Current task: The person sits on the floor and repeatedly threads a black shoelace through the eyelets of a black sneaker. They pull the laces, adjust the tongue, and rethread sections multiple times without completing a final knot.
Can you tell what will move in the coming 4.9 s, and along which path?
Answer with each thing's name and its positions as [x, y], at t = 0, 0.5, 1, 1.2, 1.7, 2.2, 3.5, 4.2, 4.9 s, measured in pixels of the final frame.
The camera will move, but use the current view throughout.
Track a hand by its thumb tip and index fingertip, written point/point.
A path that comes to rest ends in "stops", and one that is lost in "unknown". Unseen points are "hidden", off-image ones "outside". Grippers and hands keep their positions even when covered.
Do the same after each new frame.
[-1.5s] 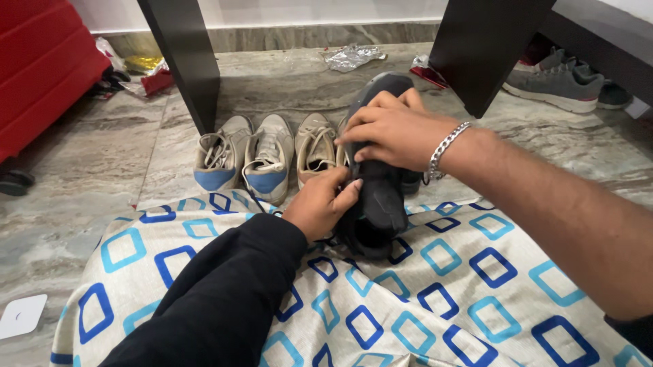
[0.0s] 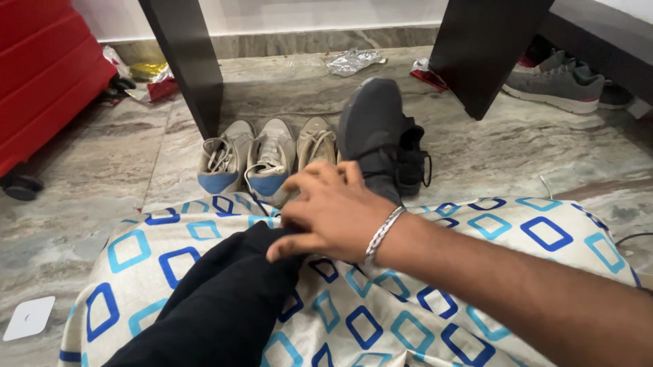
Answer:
black sneaker: [369, 153] [365, 162] [368, 160] [367, 160] [360, 163] stops
black shoelace: [365, 155] [371, 167] [381, 166] [384, 151] [379, 165] [379, 153] [399, 147] [382, 149] [445, 185]
left hand: [354, 205]/[349, 192] [339, 179]/[338, 174] [338, 176]/[339, 174] [340, 175]/[337, 166] [336, 182]/[335, 172] [339, 177]/[340, 179] [336, 180]/[335, 172] [335, 185]/[336, 172] [345, 179]/[338, 186]
right hand: [276, 257]/[294, 226] [382, 161]/[392, 161] [408, 154]/[398, 165] [395, 156]/[396, 157] [410, 154]/[411, 153] [385, 156]/[394, 158] [423, 149]/[433, 145] [399, 161]/[405, 149] [458, 159]/[474, 150]

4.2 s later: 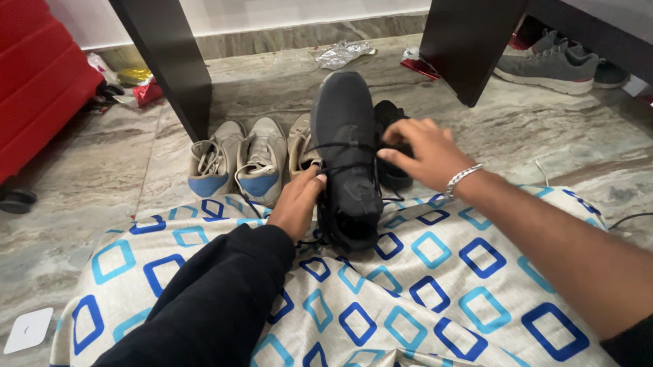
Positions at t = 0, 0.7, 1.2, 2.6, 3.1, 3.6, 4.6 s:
black sneaker: [347, 160] [346, 161] [346, 157] [333, 156] [325, 159] [331, 158] [291, 127]
black shoelace: [367, 147] [435, 179] [332, 175] [328, 185] [301, 206] [336, 150] [232, 171]
left hand: [322, 185]/[323, 172] [329, 179]/[324, 186] [344, 189]/[333, 191] [327, 177]/[318, 181] [332, 175]/[316, 183] [326, 177]/[320, 177] [326, 170]/[324, 170]
right hand: [385, 158]/[391, 145] [447, 153]/[463, 143] [337, 178]/[347, 169] [305, 211]/[317, 211] [295, 238]/[298, 242] [315, 193]/[298, 158] [185, 217]/[194, 184]

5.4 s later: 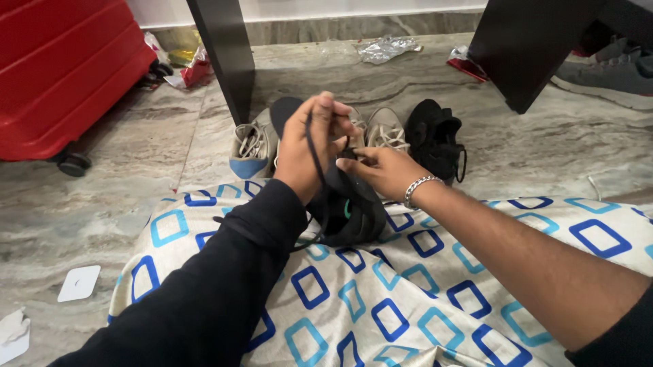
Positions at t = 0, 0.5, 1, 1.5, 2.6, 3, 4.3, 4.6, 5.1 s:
black sneaker: [337, 181] [345, 168] [403, 154] [420, 152] [400, 148] [394, 150] [405, 153] stops
black shoelace: [316, 158] [320, 165] [353, 195] [321, 199] [304, 192] [273, 179] [293, 124] [240, 136] [224, 171]
left hand: [323, 96]/[346, 112] [318, 98]/[339, 120] [378, 208]/[383, 193] [319, 245]/[329, 237] [263, 127]/[255, 122] [368, 169]/[365, 158] [226, 100]/[228, 107] [110, 112]/[123, 119] [112, 120]/[94, 117]
right hand: [342, 166]/[349, 160] [375, 156]/[377, 156] [439, 160]/[434, 166] [455, 162]/[441, 165] [440, 160]/[426, 164] [437, 161]/[426, 168] [444, 160]/[436, 179] stops

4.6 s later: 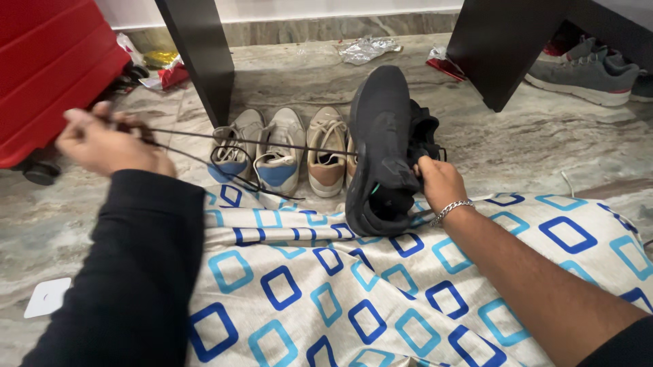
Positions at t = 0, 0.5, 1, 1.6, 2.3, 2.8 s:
black sneaker: [383, 151] [382, 151] [379, 150] [372, 150] [370, 152] [369, 162]
black shoelace: [214, 139] [199, 175] [233, 176] [238, 177] stops
left hand: [69, 115]/[85, 122] [73, 124]/[54, 122] [346, 164]/[341, 154] [339, 154]/[344, 167] [319, 151]/[323, 155] [309, 136]/[317, 150]
right hand: [423, 158]/[415, 177] [419, 161]/[416, 180] [415, 162]/[411, 179] [404, 163]/[402, 175] [405, 159]/[399, 173] [394, 174]/[391, 172]

